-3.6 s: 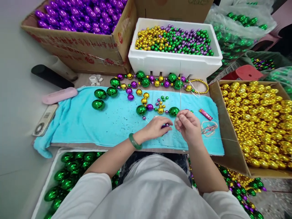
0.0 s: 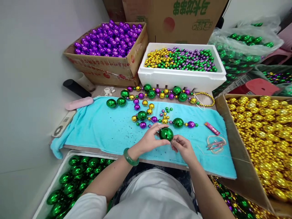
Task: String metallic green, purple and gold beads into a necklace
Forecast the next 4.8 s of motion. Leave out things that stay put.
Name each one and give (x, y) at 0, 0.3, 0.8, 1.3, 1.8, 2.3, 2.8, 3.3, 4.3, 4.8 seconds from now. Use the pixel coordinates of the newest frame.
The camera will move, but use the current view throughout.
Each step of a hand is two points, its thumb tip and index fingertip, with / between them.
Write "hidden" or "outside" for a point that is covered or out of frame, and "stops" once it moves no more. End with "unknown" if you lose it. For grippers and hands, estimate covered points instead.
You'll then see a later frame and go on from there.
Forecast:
long beading needle: (154, 124) (173, 117) (194, 113) (185, 117) (165, 117) (164, 118) (165, 117) (161, 119) stops
large green bead: (166, 134) (179, 131) (194, 128) (189, 127) (177, 127) (176, 127) stops
small purple bead: hidden hidden hidden (165, 111) (161, 104) (159, 105) (161, 106) (156, 105) (155, 106) (158, 107)
left hand: (172, 144)/(170, 127) (169, 136)/(173, 122) (159, 114)/(163, 115) (163, 113)/(165, 113) (158, 106)/(158, 104) (158, 108)/(155, 105) (161, 110)/(157, 107) (155, 108)/(152, 106) stops
right hand: (170, 139)/(171, 142) (180, 136)/(180, 138) (194, 134)/(193, 135) (191, 133)/(191, 136) (181, 133)/(181, 136) (180, 134)/(181, 137) (179, 134)/(179, 137) (178, 136)/(178, 139) stops

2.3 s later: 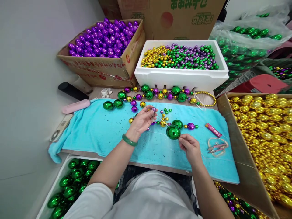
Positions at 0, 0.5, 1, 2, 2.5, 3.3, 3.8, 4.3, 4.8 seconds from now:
long beading needle: (162, 120) (162, 120) (159, 122) (160, 124) (159, 124) (166, 116) (172, 119) (171, 128) (172, 130)
large green bead: (173, 132) (172, 132) (170, 135) (171, 135) (171, 134) (172, 139) stops
medium gold bead: (146, 114) (146, 114) (146, 114) (146, 114) (146, 114) (146, 114) (147, 111) (153, 107) (150, 108)
small purple bead: (154, 110) (154, 112) (150, 111) (149, 111) (151, 113) (171, 132) (181, 145) stops
left hand: (155, 111)/(152, 108) (157, 114)/(153, 110) (151, 112)/(149, 109) (151, 113)/(146, 110) (151, 114)/(146, 108) (172, 120)/(171, 120) (150, 115)/(149, 113) (150, 107)/(153, 101) (149, 110)/(151, 101)
right hand: (179, 138)/(180, 141) (177, 139)/(178, 141) (176, 141)/(177, 143) (176, 141)/(176, 144) (176, 140)/(176, 143) (174, 135)/(173, 132) (181, 137)/(178, 136) (179, 138)/(177, 139) (180, 140)/(178, 140)

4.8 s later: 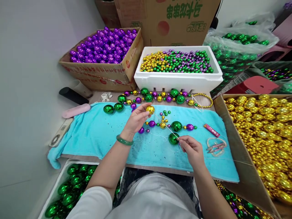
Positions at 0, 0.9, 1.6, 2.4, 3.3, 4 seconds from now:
long beading needle: (172, 131) (169, 131) (173, 119) (169, 121) (177, 119) (157, 125)
medium gold bead: (150, 110) (156, 119) (181, 132) (178, 132) (184, 132) (169, 137)
medium purple bead: (135, 112) (135, 112) (135, 112) (135, 112) (134, 111) (145, 113)
small green bead: hidden hidden (165, 111) (159, 106) (180, 125) (162, 131)
left hand: (150, 112)/(151, 104) (161, 126)/(156, 115) (166, 113)/(168, 112) (159, 105)/(161, 103) (139, 112)/(137, 111) (144, 108)/(143, 109)
right hand: (180, 140)/(178, 141) (178, 140)/(176, 140) (185, 137)/(184, 138) (182, 136)/(181, 139) (187, 136)/(187, 138) (172, 141)/(172, 143)

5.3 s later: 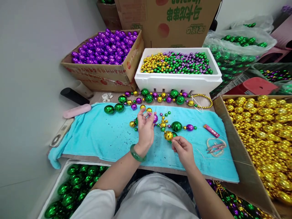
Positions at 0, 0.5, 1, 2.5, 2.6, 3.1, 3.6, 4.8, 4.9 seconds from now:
long beading needle: (160, 127) (164, 117) (185, 115) (196, 121) (192, 119) (180, 117) (174, 129) (173, 127) (172, 126)
partly strung bead necklace: (163, 125) (163, 125) (163, 125) (155, 127) (156, 127) (163, 128) stops
large green bead: (173, 137) (173, 137) (173, 140) hidden hidden (134, 134) stops
medium gold bead: (169, 136) (171, 136) (171, 148) (149, 136) stops
medium purple bead: (154, 119) (166, 124) (175, 145) (160, 138) stops
small green bead: (163, 130) (169, 130) hidden (155, 137) stops
small gold bead: hidden hidden hidden (162, 121) (162, 121) (164, 121) (157, 109) (178, 132) (176, 131)
left hand: (155, 115)/(147, 109) (166, 116)/(165, 117) (186, 119)/(184, 119) (146, 135)/(147, 132) (151, 128)/(151, 127) (164, 122)/(164, 122) (155, 108)/(159, 107) (122, 112)/(122, 105) (121, 112)/(123, 105)
right hand: (171, 139)/(172, 142) (175, 139)/(176, 138) (180, 135)/(179, 135) (197, 133)/(197, 133) (193, 133)/(193, 133) (185, 136)/(184, 137) (181, 139)/(178, 138) (180, 135)/(179, 136) (178, 134)/(178, 136)

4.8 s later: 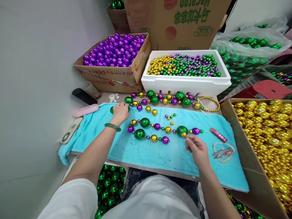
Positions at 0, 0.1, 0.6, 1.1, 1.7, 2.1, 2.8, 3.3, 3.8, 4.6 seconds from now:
long beading needle: (179, 130) (178, 128) (172, 132) (169, 130) (170, 131) (170, 131) (172, 132) (178, 120) (188, 116) (174, 124)
large green bead: (125, 108) (125, 108) (147, 114) (152, 116) (152, 117) (152, 117) (161, 122) (182, 128) (193, 130) (181, 131)
small gold bead: (184, 134) (182, 134) (179, 139) (179, 140) (180, 141) (181, 141) (178, 139) (187, 137) (187, 138) (188, 140)
left hand: (128, 113)/(128, 106) (128, 113)/(129, 106) (149, 119)/(149, 108) (152, 121)/(153, 111) (152, 122)/(154, 112) (152, 122)/(155, 113) (158, 128)/(169, 126) (166, 131)/(171, 129) (165, 116)/(168, 116) (165, 113)/(167, 110)
right hand: (186, 138)/(185, 139) (185, 137)/(184, 138) (182, 142)/(181, 143) (183, 144)/(182, 146) (185, 145)/(183, 146) (185, 145)/(183, 146) (182, 143)/(180, 144) (187, 138)/(187, 140) (198, 140)/(197, 141) (191, 142)/(189, 144)

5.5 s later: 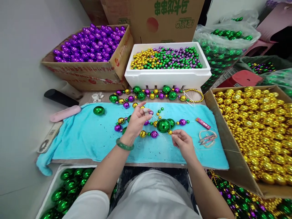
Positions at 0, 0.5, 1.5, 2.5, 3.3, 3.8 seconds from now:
long beading needle: (157, 119) (162, 118) (188, 114) (228, 122) (200, 109) (184, 112)
partly strung bead necklace: (156, 124) (156, 124) (156, 124) (146, 123) stops
large green bead: (127, 132) (127, 132) (127, 132) (104, 135) (102, 130) (102, 130)
large green bead: (164, 126) (166, 135) (170, 139) (155, 135) stops
small gold bead: (170, 132) (172, 141) hidden (147, 135) stops
small purple bead: (151, 113) (163, 125) (175, 135) (164, 134) stops
left hand: (152, 116)/(148, 104) (167, 118)/(166, 120) (177, 148)/(177, 135) (126, 140)/(129, 138) (113, 107)/(114, 106) (147, 111)/(148, 106)
right hand: (171, 135)/(173, 135) (176, 133)/(177, 132) (187, 126)/(187, 124) (219, 130)/(220, 129) (198, 127)/(200, 126) (188, 129)/(187, 129)

